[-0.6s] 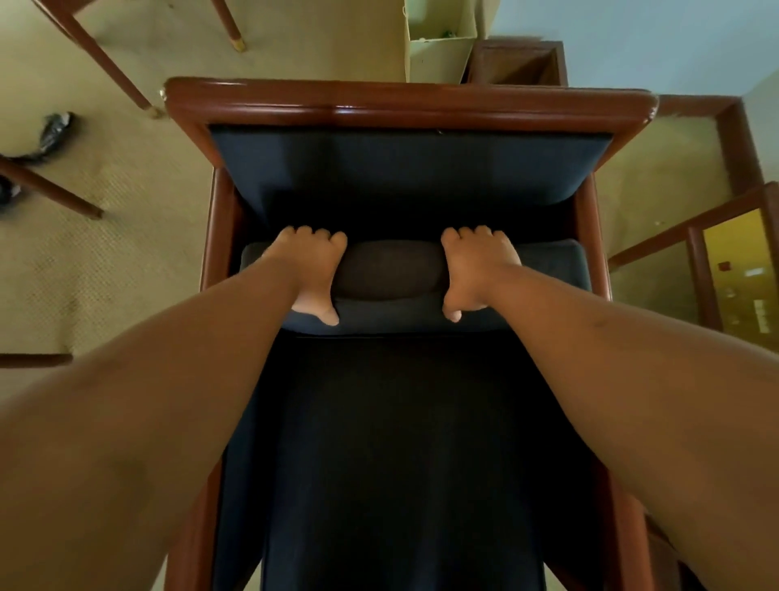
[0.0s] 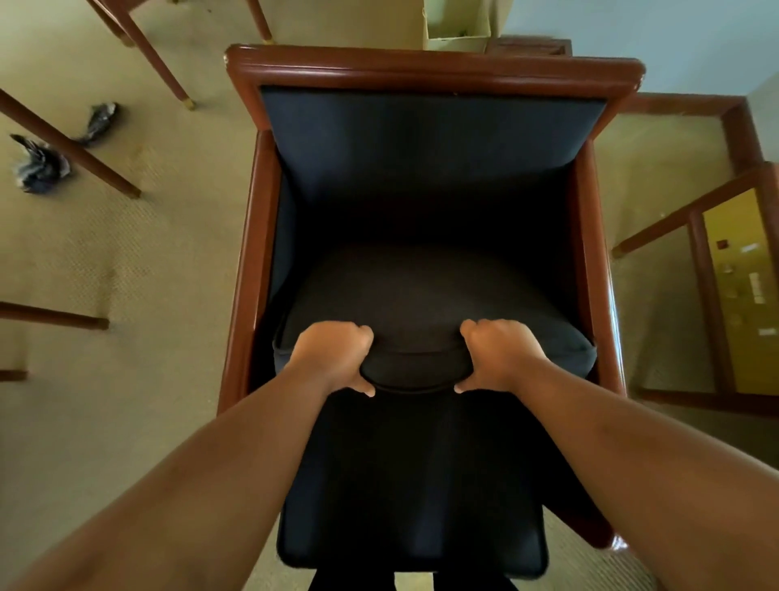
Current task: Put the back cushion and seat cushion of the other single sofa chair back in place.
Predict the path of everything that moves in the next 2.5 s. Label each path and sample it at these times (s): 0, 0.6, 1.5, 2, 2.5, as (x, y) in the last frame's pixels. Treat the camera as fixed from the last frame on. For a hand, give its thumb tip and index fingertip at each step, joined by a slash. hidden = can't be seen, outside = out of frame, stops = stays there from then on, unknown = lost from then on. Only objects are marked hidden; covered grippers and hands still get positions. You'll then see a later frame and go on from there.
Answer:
black seat cushion: (422, 331) (424, 399) (426, 361) (431, 324) (432, 288)
left hand: (373, 392)/(355, 351) (363, 495)/(337, 443) (352, 364)/(354, 266) (360, 337)/(360, 231) (362, 292)/(357, 219)
right hand: (454, 389)/(468, 342) (445, 476)/(485, 426) (471, 326)/(479, 275) (500, 352)/(503, 241) (508, 303)/(509, 211)

